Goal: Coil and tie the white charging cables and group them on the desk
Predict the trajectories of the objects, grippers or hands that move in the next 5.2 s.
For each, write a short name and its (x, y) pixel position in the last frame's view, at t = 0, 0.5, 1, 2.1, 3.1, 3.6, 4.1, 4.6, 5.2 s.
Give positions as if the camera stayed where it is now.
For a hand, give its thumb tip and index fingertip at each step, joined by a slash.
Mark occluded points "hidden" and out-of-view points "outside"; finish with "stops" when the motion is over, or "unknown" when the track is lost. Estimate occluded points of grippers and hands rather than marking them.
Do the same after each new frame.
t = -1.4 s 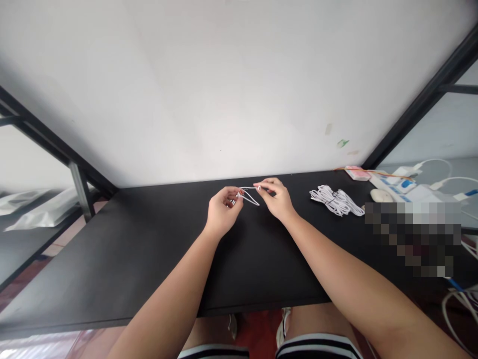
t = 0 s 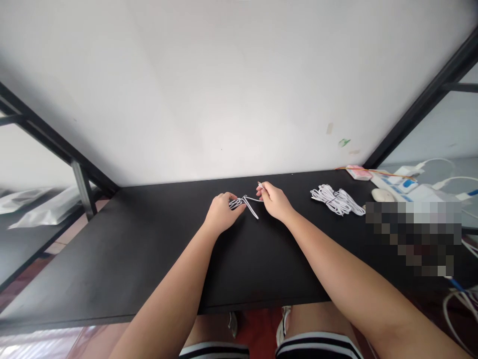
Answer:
white charging cable: (245, 202) (242, 204) (243, 207) (248, 201) (252, 200) stops
left hand: (244, 205)/(237, 202) (231, 206)/(228, 199) (231, 202)/(228, 204) (245, 194)/(236, 203) (253, 198)/(254, 199) (251, 195)/(253, 197) (252, 197)/(256, 194) (255, 201)/(255, 207) (256, 209)/(252, 211)
right hand: (261, 190)/(257, 192) (252, 205)/(258, 202) (250, 213)/(254, 196) (261, 196)/(266, 196) (245, 209)/(251, 208) (244, 208)/(250, 201) (245, 206)/(248, 206) (250, 195)/(251, 199) (246, 199)/(253, 202)

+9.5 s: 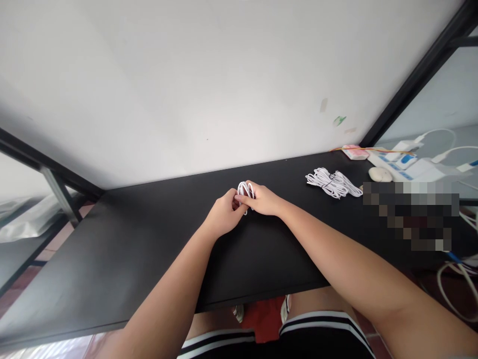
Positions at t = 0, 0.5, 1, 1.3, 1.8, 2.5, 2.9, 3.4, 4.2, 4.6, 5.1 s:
left hand: (246, 203)/(240, 206) (246, 204)/(239, 206) (247, 206)/(239, 207) (247, 206)/(240, 207) (248, 208)/(240, 208) (248, 207)/(241, 207) (248, 207)/(241, 207) (248, 207)/(242, 206) (248, 207)/(242, 207) (247, 205)/(240, 206) (237, 190)/(239, 198)
right hand: (236, 197)/(246, 197) (236, 198)/(245, 197) (237, 199)/(244, 197) (236, 199)/(244, 197) (236, 200)/(244, 197) (236, 199)/(244, 198) (236, 199)/(243, 197) (236, 199)/(244, 197) (236, 199)/(243, 197) (236, 198)/(244, 197) (240, 185)/(243, 195)

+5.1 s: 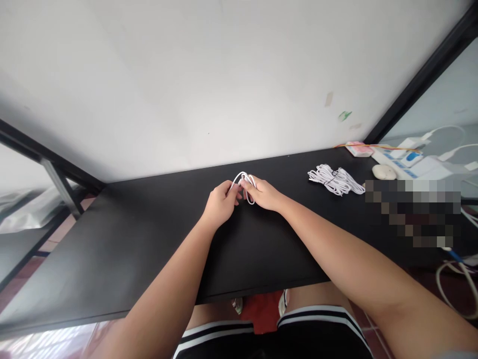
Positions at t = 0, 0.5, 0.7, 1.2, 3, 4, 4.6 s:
white charging cable: (246, 184) (242, 185) (240, 184) (228, 185) (235, 193) (236, 187) (239, 190)
left hand: (238, 185)/(240, 193) (228, 176)/(225, 192) (221, 173)/(224, 189) (192, 170)/(201, 183) (218, 173)/(217, 193) (197, 167)/(202, 191) (210, 170)/(207, 190)
right hand: (241, 180)/(245, 191) (247, 173)/(251, 187) (240, 192)/(246, 180) (251, 172)/(246, 183) (255, 166)/(253, 175) (268, 155)/(257, 167) (276, 153)/(269, 161)

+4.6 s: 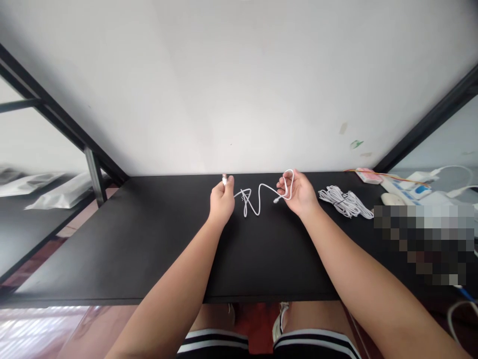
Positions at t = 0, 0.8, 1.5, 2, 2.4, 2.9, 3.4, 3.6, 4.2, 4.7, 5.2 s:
white charging cable: (255, 198) (261, 202) (254, 215) (252, 206) (254, 207) (255, 205) (254, 205) (254, 206) (259, 211) stops
left hand: (232, 177)/(226, 195) (271, 207)/(265, 211) (261, 193)/(260, 202) (230, 177)/(236, 190) (236, 178)/(243, 185) (243, 180)/(248, 183) (242, 181)/(239, 192) (240, 182)/(233, 195) (238, 183)/(239, 196) (248, 187)/(240, 199) (249, 190)/(242, 203)
right hand: (292, 170)/(285, 176) (262, 184)/(261, 175) (258, 205)/(247, 191) (283, 176)/(274, 173) (274, 179)/(270, 173) (277, 176)/(270, 175) (266, 185)/(264, 186) (264, 188)/(266, 187) (276, 177)/(277, 186) (278, 175)/(282, 189) (283, 173)/(292, 192)

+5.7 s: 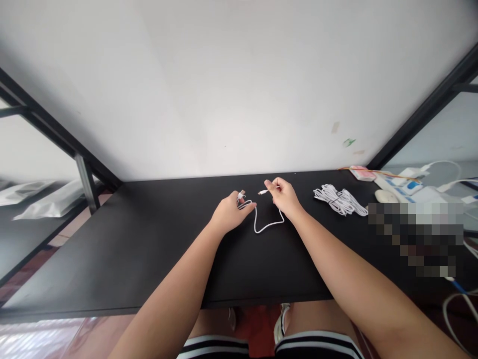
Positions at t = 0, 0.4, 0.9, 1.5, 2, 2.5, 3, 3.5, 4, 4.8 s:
left hand: (254, 204)/(242, 205) (252, 214)/(243, 211) (248, 209)/(241, 213) (242, 197)/(239, 203) (238, 193)/(234, 199) (246, 195)/(239, 201) (251, 200)/(242, 205) (256, 205)/(245, 208) (258, 208)/(246, 211) (258, 209)/(247, 212)
right hand: (265, 181)/(276, 191) (256, 195)/(270, 197) (252, 210)/(257, 208) (254, 202)/(267, 204) (255, 200)/(265, 205) (253, 199)/(261, 206) (253, 201)/(259, 207) (257, 205)/(258, 207) stops

